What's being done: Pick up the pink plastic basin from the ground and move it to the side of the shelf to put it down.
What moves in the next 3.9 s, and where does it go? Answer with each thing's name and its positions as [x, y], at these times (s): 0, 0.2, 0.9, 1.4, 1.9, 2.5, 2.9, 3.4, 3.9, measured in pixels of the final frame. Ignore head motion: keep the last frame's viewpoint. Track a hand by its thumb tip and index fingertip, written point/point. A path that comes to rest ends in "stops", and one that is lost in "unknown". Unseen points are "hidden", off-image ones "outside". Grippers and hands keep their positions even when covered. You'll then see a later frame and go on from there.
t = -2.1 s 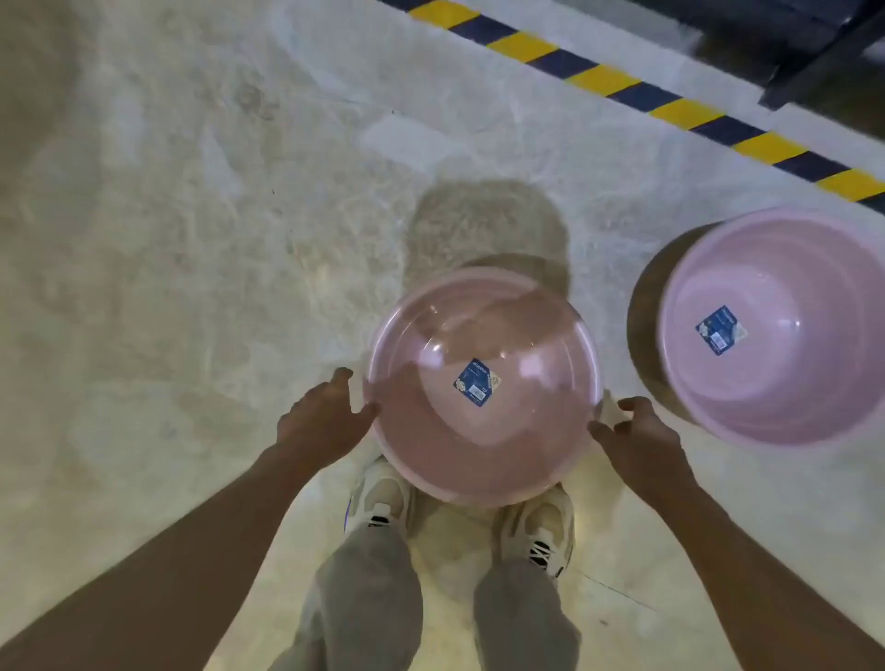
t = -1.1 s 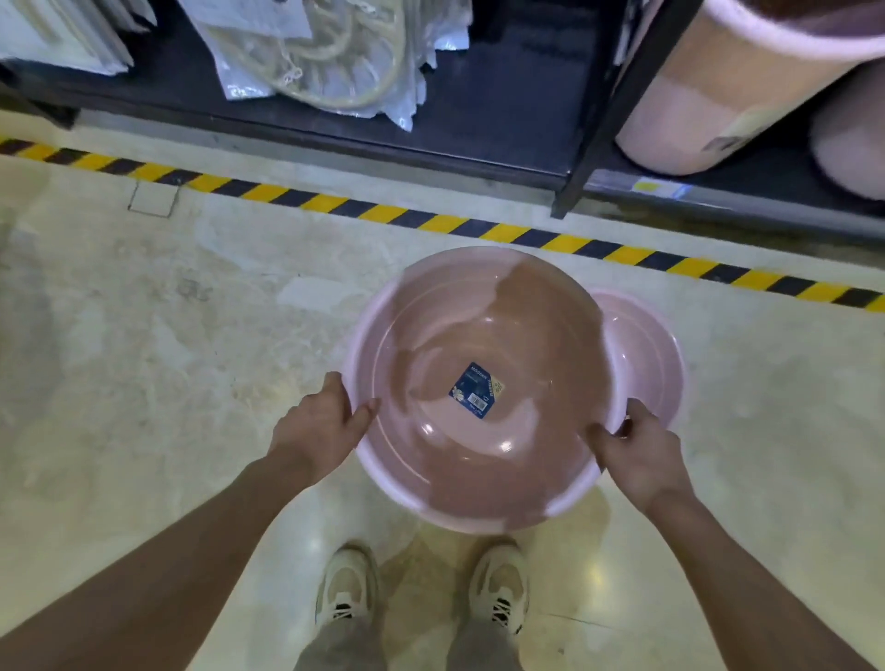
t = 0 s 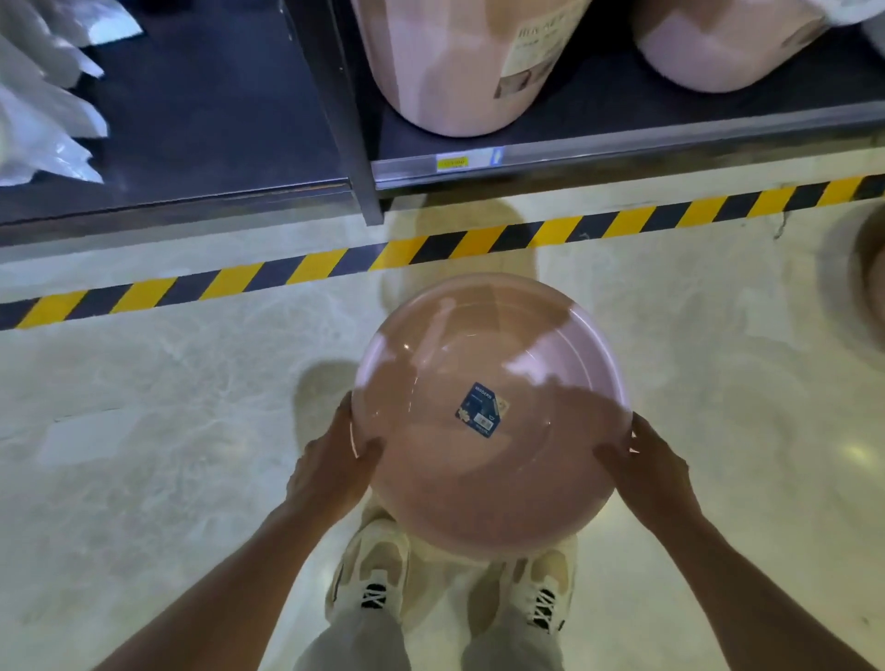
pink plastic basin: [491, 415] [490, 397] [499, 405] [750, 397] outside outside outside outside outside
left hand: [381, 434]/[356, 385] [386, 424]/[362, 379] [394, 424]/[379, 409] [600, 384]/[569, 362] outside outside outside outside outside
right hand: [602, 452]/[612, 417] [586, 442]/[597, 419] [588, 451]/[605, 436] [881, 493]/outside outside outside outside outside outside

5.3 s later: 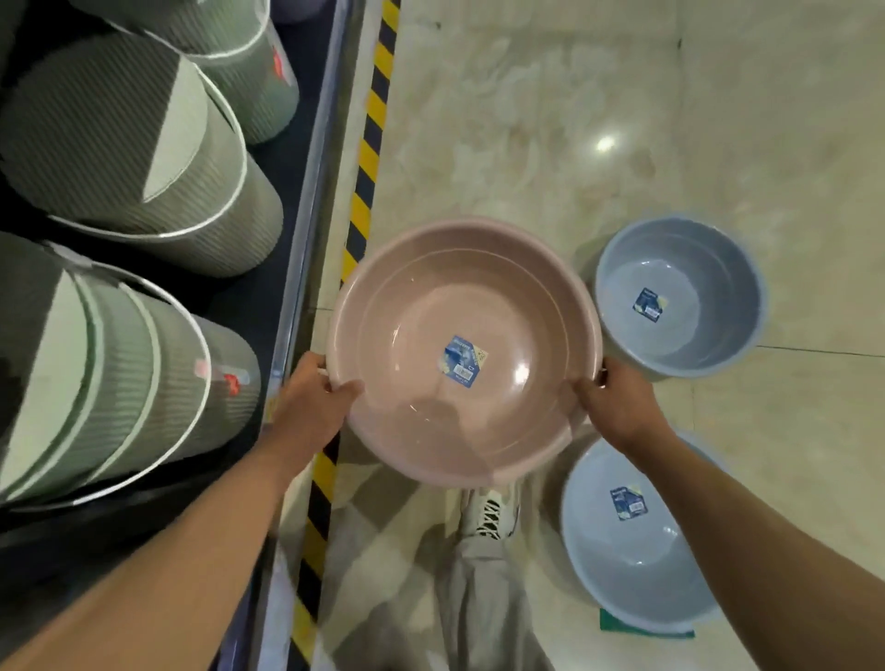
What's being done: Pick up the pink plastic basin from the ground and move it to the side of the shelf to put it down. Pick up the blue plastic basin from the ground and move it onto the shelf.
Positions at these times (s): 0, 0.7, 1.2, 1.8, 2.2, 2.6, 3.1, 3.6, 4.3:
pink plastic basin: [465, 351] [461, 333] [450, 333] [414, 320] stops
blue plastic basin: [647, 533] [647, 533] [647, 533] [647, 533] [647, 533] [643, 515] [725, 462] [774, 296] [669, 299]
left hand: [365, 381]/[347, 362] [387, 349]/[371, 338] [382, 361]/[366, 348] [546, 363]/[536, 335] [637, 444]/[621, 407] [595, 459]/[588, 447] [652, 396]/[643, 394] [700, 251]/[667, 245] [605, 287]/[587, 279]
right hand: [572, 376]/[581, 374] [541, 339]/[549, 342] [524, 344]/[536, 340] [645, 397]/[670, 395] [746, 582]/[772, 607] [646, 588]/[649, 611] [755, 549]/[758, 560] [842, 365]/[830, 384] [727, 339]/[730, 355]

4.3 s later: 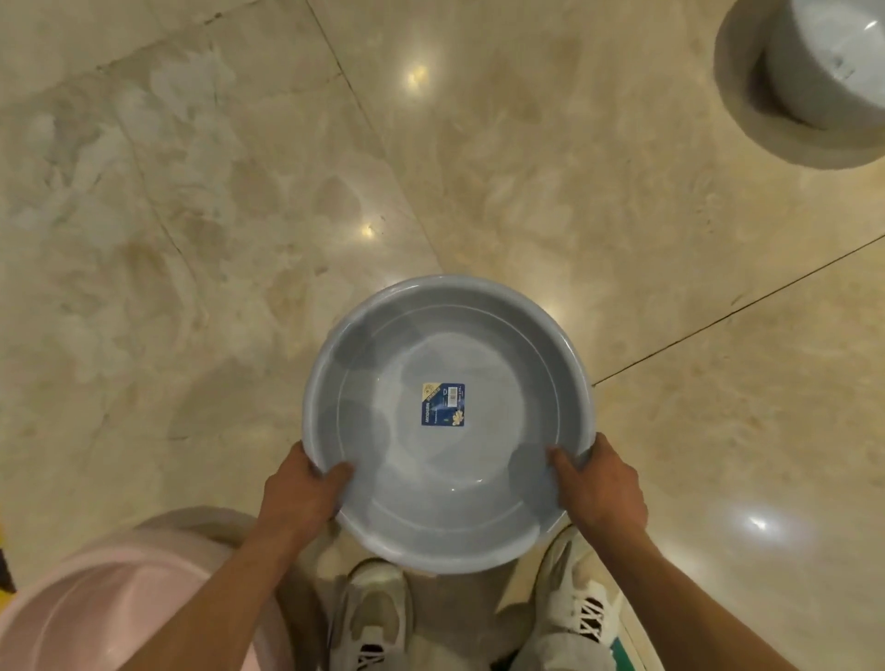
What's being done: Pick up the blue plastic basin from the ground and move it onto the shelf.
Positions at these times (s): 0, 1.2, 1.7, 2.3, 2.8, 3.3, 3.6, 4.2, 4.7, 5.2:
blue plastic basin: [449, 423] outside outside outside outside outside outside outside outside outside
left hand: [349, 463]/[329, 449] outside outside outside outside outside outside outside outside outside

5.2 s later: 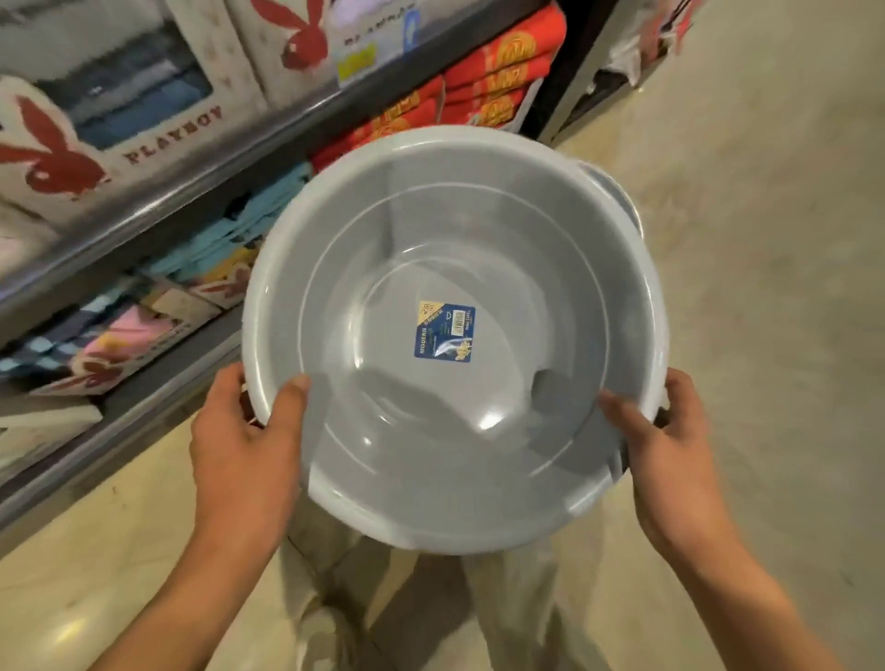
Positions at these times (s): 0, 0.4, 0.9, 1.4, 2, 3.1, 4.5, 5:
blue plastic basin: [454, 339] [617, 211] [601, 212] [573, 228] [602, 223] hidden hidden hidden
left hand: [294, 372]/[289, 360] [512, 215]/[500, 203] [521, 213]/[508, 210] [507, 223]/[488, 211] [528, 217]/[514, 196] unknown
right hand: [604, 395]/[624, 374] [717, 280]/[739, 252] [673, 261]/[683, 254] [630, 281]/[637, 267] [668, 277]/[669, 270] unknown

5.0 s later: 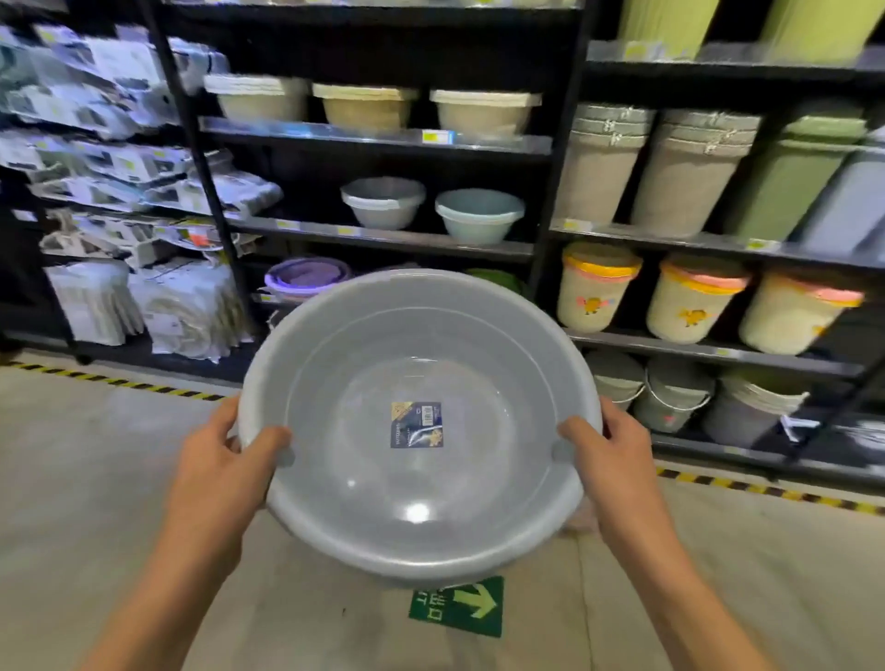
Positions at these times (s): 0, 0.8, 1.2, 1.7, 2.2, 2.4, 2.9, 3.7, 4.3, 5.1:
blue plastic basin: [419, 426] [637, 335] [651, 311] [614, 345] [597, 415] [588, 435] [579, 457] [581, 475] [575, 486] [577, 467]
left hand: [284, 443]/[290, 405] [558, 315]/[567, 286] [589, 300]/[590, 280] [572, 338]/[564, 338] [562, 415]/[549, 410] [554, 435]/[544, 429] [544, 463]/[534, 456] [547, 477]/[537, 474] [540, 488]/[531, 480] [544, 466]/[536, 463]
right hand: [561, 427]/[548, 403] [728, 376]/[725, 366] [718, 339]/[718, 324] [668, 362]/[671, 350] [642, 431]/[642, 418] [628, 451]/[627, 441] [614, 483]/[617, 470] [618, 494]/[619, 482] [612, 508]/[614, 500] [612, 488]/[614, 485]

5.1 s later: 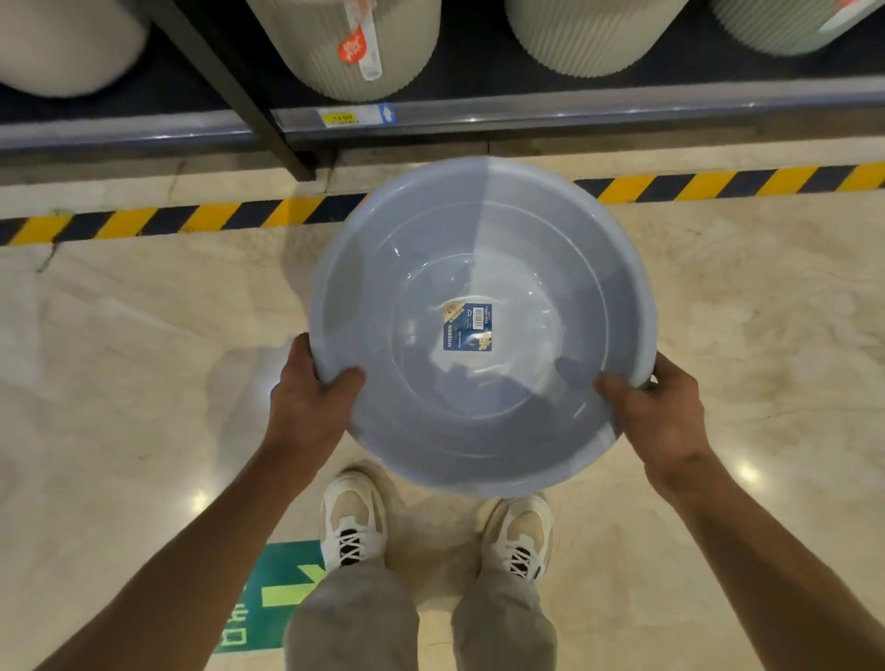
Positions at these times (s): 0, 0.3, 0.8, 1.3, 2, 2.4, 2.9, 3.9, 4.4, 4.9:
blue plastic basin: [481, 327] [458, 310] hidden hidden hidden hidden hidden hidden hidden hidden
left hand: [356, 372]/[338, 347] [40, 434]/[97, 329] unknown
right hand: [597, 380]/[604, 359] [810, 376]/[836, 302] unknown

